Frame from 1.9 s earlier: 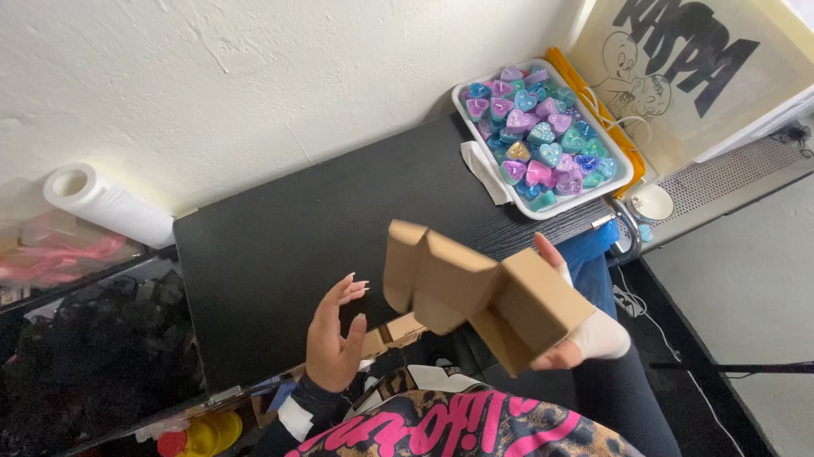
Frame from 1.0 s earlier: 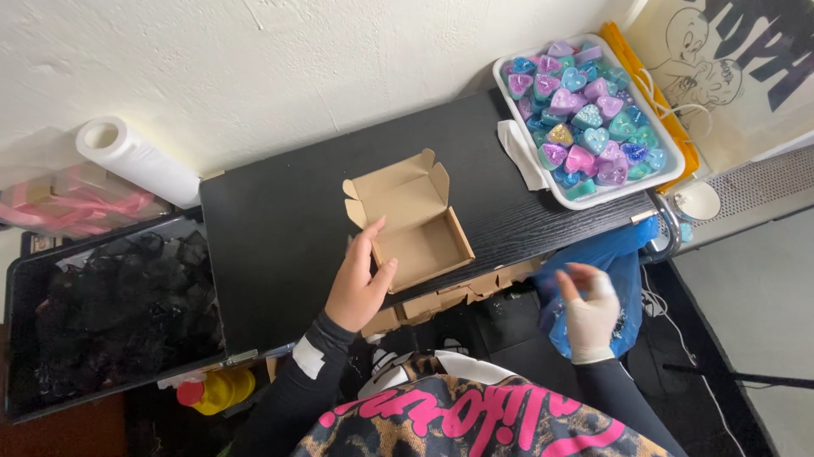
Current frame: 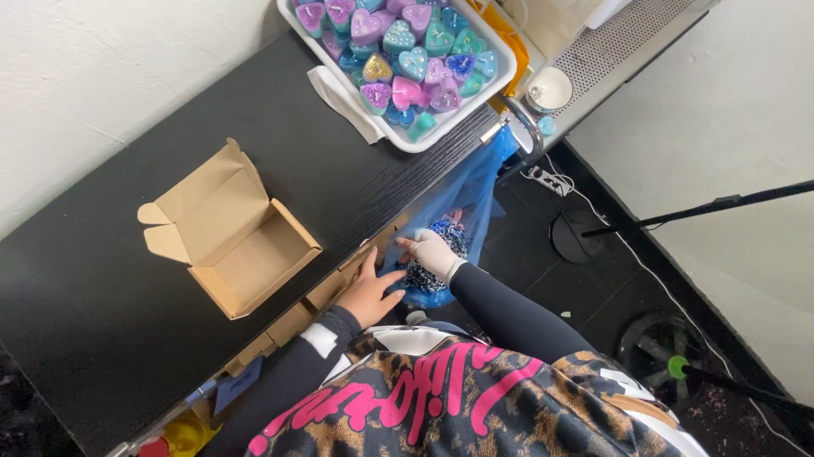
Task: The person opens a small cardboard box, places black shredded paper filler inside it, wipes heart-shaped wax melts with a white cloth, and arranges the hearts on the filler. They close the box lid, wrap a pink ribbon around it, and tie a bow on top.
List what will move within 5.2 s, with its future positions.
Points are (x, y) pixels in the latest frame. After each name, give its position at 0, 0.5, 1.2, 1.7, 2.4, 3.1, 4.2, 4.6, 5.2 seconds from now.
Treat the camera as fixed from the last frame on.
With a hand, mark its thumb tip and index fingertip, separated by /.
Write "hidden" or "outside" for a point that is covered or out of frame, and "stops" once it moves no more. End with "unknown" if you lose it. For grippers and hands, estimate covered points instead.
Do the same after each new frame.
clump of black, white and blue shredded paper: hidden hidden (443, 212) (424, 241) (435, 240) (451, 212) (501, 220) (515, 213) (482, 207)
blue plastic bag: (452, 228) (441, 222) (422, 229) (409, 227) (407, 228) (413, 226) (439, 203) stops
left hand: (401, 294)/(404, 270) (379, 265)/(377, 250) (363, 271)/(374, 257) (361, 271)/(368, 257) (360, 269)/(368, 256) (362, 266)/(366, 254) (481, 245)/(477, 221) (494, 236)/(491, 213) (439, 246)/(434, 231)
right hand: (399, 241)/(393, 246) (439, 237)/(444, 197) (439, 232)/(431, 209) (435, 249)/(433, 227) (452, 240)/(439, 225) (456, 201)/(445, 190) (508, 216)/(501, 193) (525, 202)/(518, 182) (482, 192)/(480, 178)

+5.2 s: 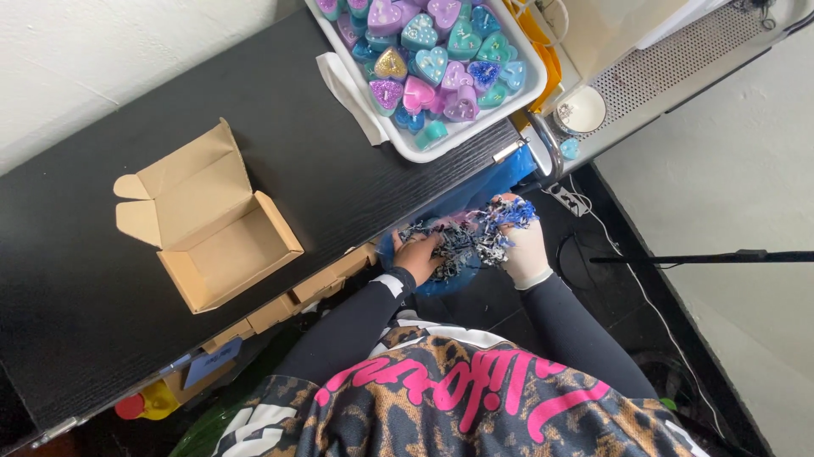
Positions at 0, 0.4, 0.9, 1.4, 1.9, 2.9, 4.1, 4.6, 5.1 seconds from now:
clump of black, white and blue shredded paper: (493, 228) (451, 240) (457, 223) (517, 239) (404, 269) (196, 310) (201, 303) (223, 288) (235, 329)
left hand: (442, 257)/(441, 240) (434, 248)/(429, 235) (431, 249)/(421, 234) (437, 250)/(424, 225) (431, 268)/(437, 250) (193, 305)/(183, 278) (119, 317)/(135, 234) (198, 279)/(211, 222) (208, 274)/(242, 218)
right hand: (496, 215)/(498, 200) (454, 245)/(451, 223) (464, 219)/(464, 220) (528, 228)/(505, 228) (479, 276)/(393, 246) (250, 393)/(201, 388) (245, 326)/(205, 313) (214, 321)/(182, 307) (218, 320)/(173, 302)

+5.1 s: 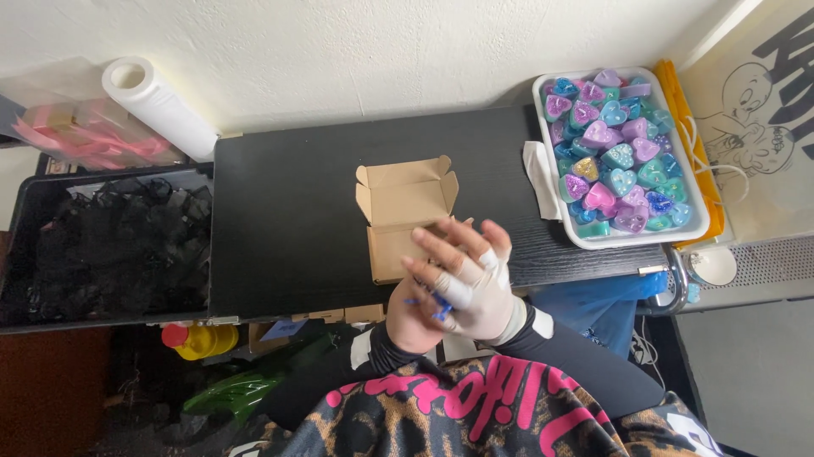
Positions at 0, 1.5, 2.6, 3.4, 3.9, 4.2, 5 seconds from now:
small cardboard box: (408, 216) (429, 230) (431, 238) (431, 245) (429, 243) (430, 246) (426, 241)
clump of black, white and blue shredded paper: (432, 305) (442, 267) (433, 266) (433, 275) (432, 275) (433, 276) (418, 266)
left hand: (428, 255)/(466, 227) (457, 294)/(455, 251) (414, 314)/(412, 282) (419, 313)/(412, 284) (416, 305)/(402, 288) (421, 325)/(404, 303) (391, 306)/(387, 291)
right hand: (428, 292)/(417, 263) (459, 300)/(470, 285) (462, 311)/(460, 270) (460, 309)/(458, 271) (456, 316)/(463, 279) (457, 319)/(466, 290) (416, 321)/(421, 296)

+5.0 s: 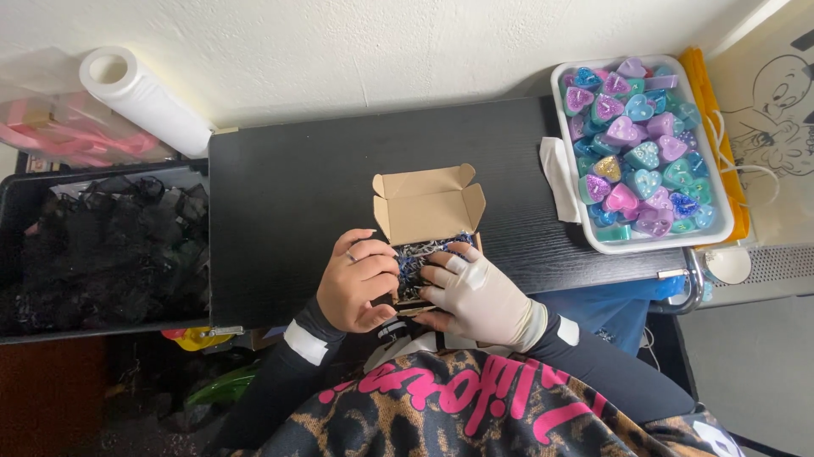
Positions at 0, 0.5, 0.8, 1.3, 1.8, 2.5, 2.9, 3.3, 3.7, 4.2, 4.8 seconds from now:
clump of black, white and blue shredded paper: (422, 264) (423, 258) (432, 258) (424, 254) (424, 250) (433, 248) (442, 258) (445, 254) (442, 264) stops
left hand: (397, 311)/(390, 291) (388, 306)/(396, 271) (382, 306)/(397, 262) (379, 302)/(396, 293) (406, 291)/(406, 285) (408, 268)/(410, 242) (415, 264)/(415, 231) (439, 299)/(436, 286) (428, 304)/(417, 294) (442, 303)/(434, 271) (436, 304)/(438, 268)
right hand: (421, 321)/(426, 295) (413, 321)/(413, 291) (402, 335)/(399, 296) (411, 312)/(406, 293) (410, 305)/(408, 290) (418, 306)/(416, 291) (466, 296)/(468, 285) (468, 302)/(471, 282) (470, 305)/(479, 283) (456, 300)/(475, 260) (453, 285)/(477, 259)

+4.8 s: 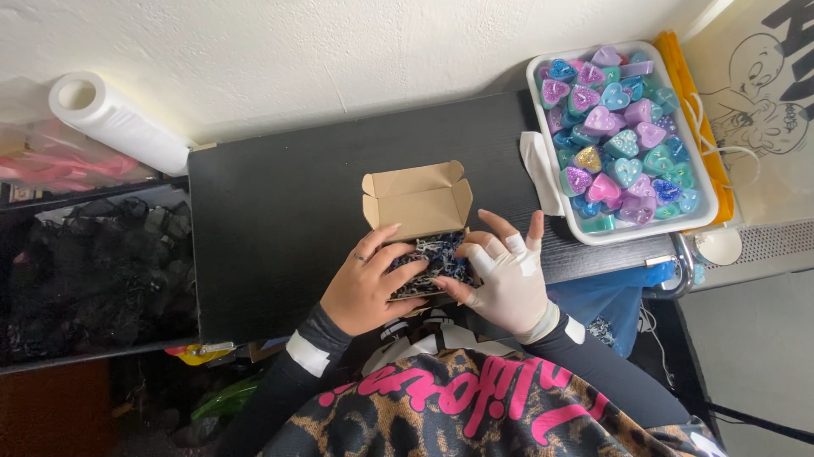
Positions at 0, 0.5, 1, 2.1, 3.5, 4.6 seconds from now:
small cardboard box: (420, 231) (427, 224) (436, 194) stops
clump of black, white and blue shredded paper: (432, 261) (439, 254) (438, 223) stops
white cloth: (539, 173) (539, 173) (530, 186) (590, 193) (482, 259) (492, 297)
purple and teal heart wax melt: (576, 180) (576, 180) (576, 180) (581, 178) (448, 302) (434, 283)
left hand: (423, 303)/(421, 267) (430, 293)/(433, 264) (446, 273)/(437, 228) (427, 255)/(425, 228) (434, 312)/(444, 294) (464, 309)/(436, 241)
right hand: (437, 283)/(459, 256) (500, 228)/(501, 210) (525, 238)/(518, 203) (557, 194)/(602, 183) (473, 268)/(476, 244) (475, 304)/(464, 273)

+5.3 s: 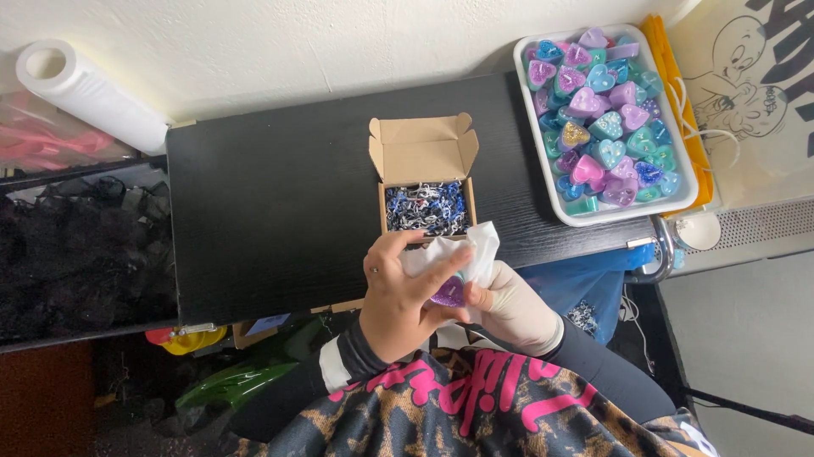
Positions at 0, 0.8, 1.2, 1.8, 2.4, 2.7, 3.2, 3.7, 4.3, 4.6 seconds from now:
white cloth: (466, 254) (467, 265) (604, 219) (595, 178) (533, 270) (483, 302) (458, 293) (475, 291) (481, 324) (479, 254)
purple and teal heart wax melt: (448, 291) (440, 294) (365, 254) (375, 251) (367, 248) stops
pink heart wax melt: (586, 170) (586, 170) (586, 170) (538, 219) (483, 275) (442, 312) (436, 301) (441, 296) (420, 270) (443, 292)
left hand: (473, 320)/(466, 253) (450, 315)/(449, 260) (382, 267)/(363, 234) (380, 262)/(374, 234) (374, 274)/(376, 255) (431, 315)/(450, 297) (431, 307)/(414, 239) (440, 308)/(422, 239) (428, 291)/(419, 246) (444, 310)/(447, 267)
right hand: (477, 288)/(450, 286) (456, 283)/(447, 278) (558, 217)/(592, 222) (574, 183)/(608, 182) (493, 300)/(522, 278) (457, 338)/(466, 299) (450, 320)/(423, 284) (455, 295)/(447, 275) (468, 312)/(456, 293) (490, 260)/(463, 233)

